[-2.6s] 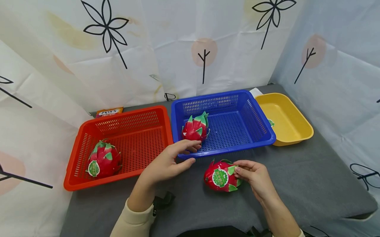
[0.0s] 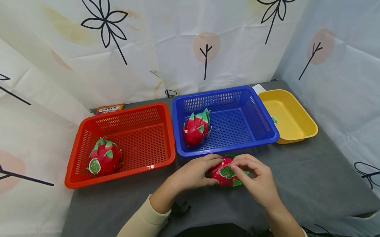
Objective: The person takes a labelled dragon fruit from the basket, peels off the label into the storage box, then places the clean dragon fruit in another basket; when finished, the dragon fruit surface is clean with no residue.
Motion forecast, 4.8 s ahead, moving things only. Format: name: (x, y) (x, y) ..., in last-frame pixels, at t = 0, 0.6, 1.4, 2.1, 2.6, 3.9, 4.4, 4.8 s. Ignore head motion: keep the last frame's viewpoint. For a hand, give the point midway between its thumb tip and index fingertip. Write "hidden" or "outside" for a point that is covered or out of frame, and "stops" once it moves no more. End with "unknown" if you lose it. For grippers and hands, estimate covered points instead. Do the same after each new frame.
red dragon fruit: (227, 172) (230, 171) (229, 171) (229, 171) (230, 171) (230, 173) (234, 177) (237, 183)
round green and white label: (227, 172) (253, 143) (293, 122) (280, 132) hidden hidden hidden hidden
left hand: (222, 173) (221, 173) (222, 173) (221, 173) (221, 173) (225, 175) (226, 180) (225, 186)
right hand: (231, 168) (262, 140) (299, 121) (283, 132) unknown

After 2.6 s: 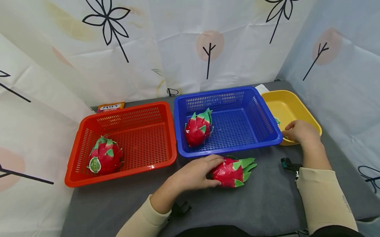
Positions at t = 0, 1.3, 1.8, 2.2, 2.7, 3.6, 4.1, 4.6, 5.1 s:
red dragon fruit: (232, 172) (231, 175) (236, 179) (238, 185) (236, 190) (250, 118) (248, 101) (250, 111) (248, 120)
left hand: (223, 174) (227, 177) (228, 181) (227, 188) (218, 191) (241, 129) (244, 106) (248, 116) (246, 126)

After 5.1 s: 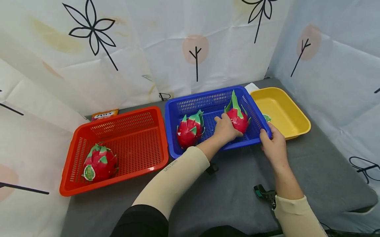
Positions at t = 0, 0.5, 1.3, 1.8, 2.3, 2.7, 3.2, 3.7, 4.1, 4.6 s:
red dragon fruit: (237, 118) (237, 119) (227, 122) stops
left hand: (235, 125) (238, 127) (225, 126) (177, 125) (117, 127) (76, 134) (48, 147) (37, 161) (58, 164) (62, 167)
right hand: (263, 125) (263, 125) (263, 125) (263, 126) (263, 127) (264, 126) (264, 126) (264, 127) (265, 126) (260, 114)

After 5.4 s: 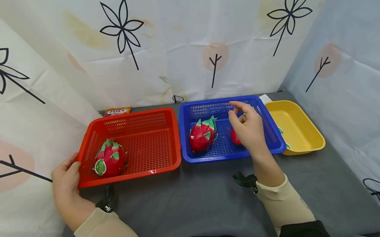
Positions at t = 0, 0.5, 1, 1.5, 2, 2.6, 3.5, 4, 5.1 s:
red dragon fruit: (110, 158) (110, 158) (110, 158) (110, 158) (109, 157) (115, 158) (120, 138) (147, 128) (241, 154)
round green and white label: (100, 167) (100, 167) (100, 167) (100, 167) (100, 167) (102, 163) (108, 140) (139, 126) (241, 157)
right hand: (229, 106) (195, 108) (160, 117) (124, 142) (107, 162) (116, 164) (126, 140) (161, 133) (260, 169)

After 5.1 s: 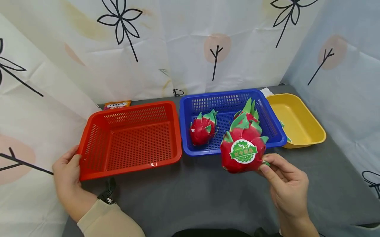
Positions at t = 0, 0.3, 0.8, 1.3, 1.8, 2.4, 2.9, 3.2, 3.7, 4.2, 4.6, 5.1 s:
red dragon fruit: (243, 148) (254, 169) (262, 188) (241, 178) (237, 174) (237, 173) (238, 173) (241, 174) stops
round green and white label: (243, 151) (255, 175) (261, 193) (237, 180) (231, 173) (230, 173) (231, 174) (236, 176) (240, 178) (240, 178) (241, 179) (240, 182)
left hand: (76, 151) (77, 150) (77, 149) (69, 147) (97, 123) (183, 136) (221, 162) (234, 176) (236, 179) stops
right hand: (263, 163) (275, 184) (282, 203) (254, 191) (247, 184) (248, 185) (249, 186) (252, 188) (253, 185) (248, 186) (247, 179) (243, 180)

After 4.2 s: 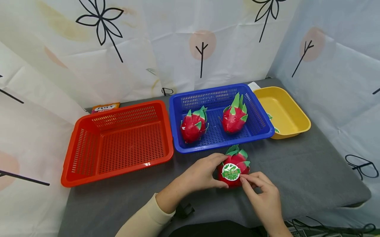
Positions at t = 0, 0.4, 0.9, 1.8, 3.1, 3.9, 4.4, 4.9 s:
round green and white label: (231, 172) (232, 172) (231, 175) (254, 142) (274, 89) (286, 110) (283, 119) (279, 121)
right hand: (240, 178) (238, 172) (234, 173) (264, 139) (283, 86) (292, 109) (289, 120) (287, 110)

